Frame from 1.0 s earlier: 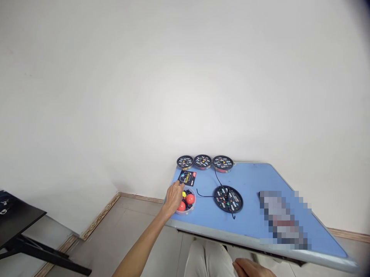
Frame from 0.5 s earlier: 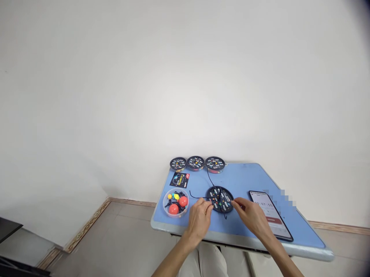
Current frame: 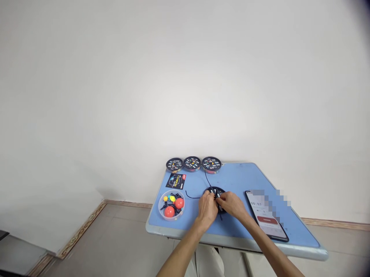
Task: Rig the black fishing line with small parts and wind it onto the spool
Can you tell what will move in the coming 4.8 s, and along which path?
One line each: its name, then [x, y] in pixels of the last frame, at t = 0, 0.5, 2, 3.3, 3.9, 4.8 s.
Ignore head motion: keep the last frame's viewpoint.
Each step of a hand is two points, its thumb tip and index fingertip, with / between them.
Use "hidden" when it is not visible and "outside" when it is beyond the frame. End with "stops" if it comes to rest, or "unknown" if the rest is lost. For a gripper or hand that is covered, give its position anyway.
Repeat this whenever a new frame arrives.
short black line piece with bent tip: [220, 213] [219, 213] [233, 205] hidden [231, 198] [222, 237]
left hand: [212, 199]/[216, 199] [211, 197]/[217, 200] [213, 198]/[217, 199] [216, 198]/[219, 200] [213, 206]/[212, 204] [197, 249]/[200, 245]
right hand: [220, 199]/[221, 208] [219, 199]/[221, 208] [223, 194]/[224, 200] [224, 188]/[224, 193] [214, 204]/[214, 211] [221, 237]/[218, 235]

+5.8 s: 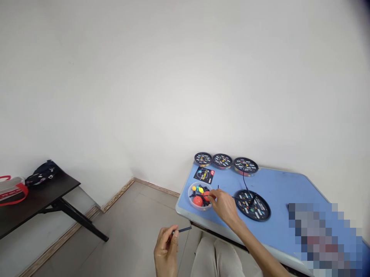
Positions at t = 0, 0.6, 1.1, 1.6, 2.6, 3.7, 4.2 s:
long thin black line piece: [245, 183] [245, 183] [245, 183] [245, 183] [245, 183] [246, 181] [254, 185]
small black tube sleeve: [183, 230] [193, 208] hidden hidden hidden hidden hidden
left hand: [177, 230]/[178, 227] [187, 203]/[188, 202] [194, 189]/[195, 188] [200, 191]/[202, 194] [247, 213]/[253, 207] [249, 211]/[242, 193] [252, 212]/[242, 192]
right hand: [212, 195]/[209, 200] [212, 213]/[210, 221] unknown

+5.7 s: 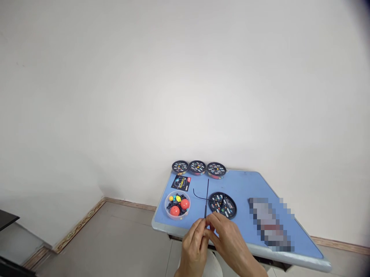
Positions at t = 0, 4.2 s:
small black tube sleeve: [205, 221] [149, 250]
left hand: [201, 233]/[206, 219] [144, 258]/[147, 260]
right hand: [208, 226]/[207, 231] [180, 201]/[181, 204]

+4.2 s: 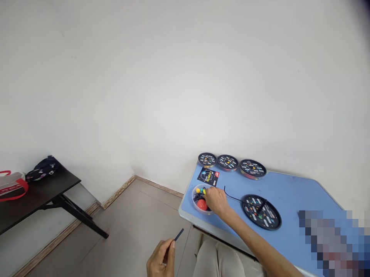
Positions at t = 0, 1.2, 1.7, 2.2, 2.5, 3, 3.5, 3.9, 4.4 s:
black round spool disc with printed labels: [261, 212] [261, 212] [258, 209] [253, 208] stops
curved thin black line piece: [233, 198] [233, 198] [233, 198] [259, 188] [248, 185] [239, 185] [235, 190] [234, 191] [238, 188]
left hand: [175, 243]/[176, 243] [208, 191]/[208, 194] [254, 222]/[249, 204] [254, 224]/[246, 200] [252, 220]/[246, 199] [256, 223]/[245, 201] [258, 224]/[244, 201] [257, 226]/[243, 201] [260, 226]/[245, 201]

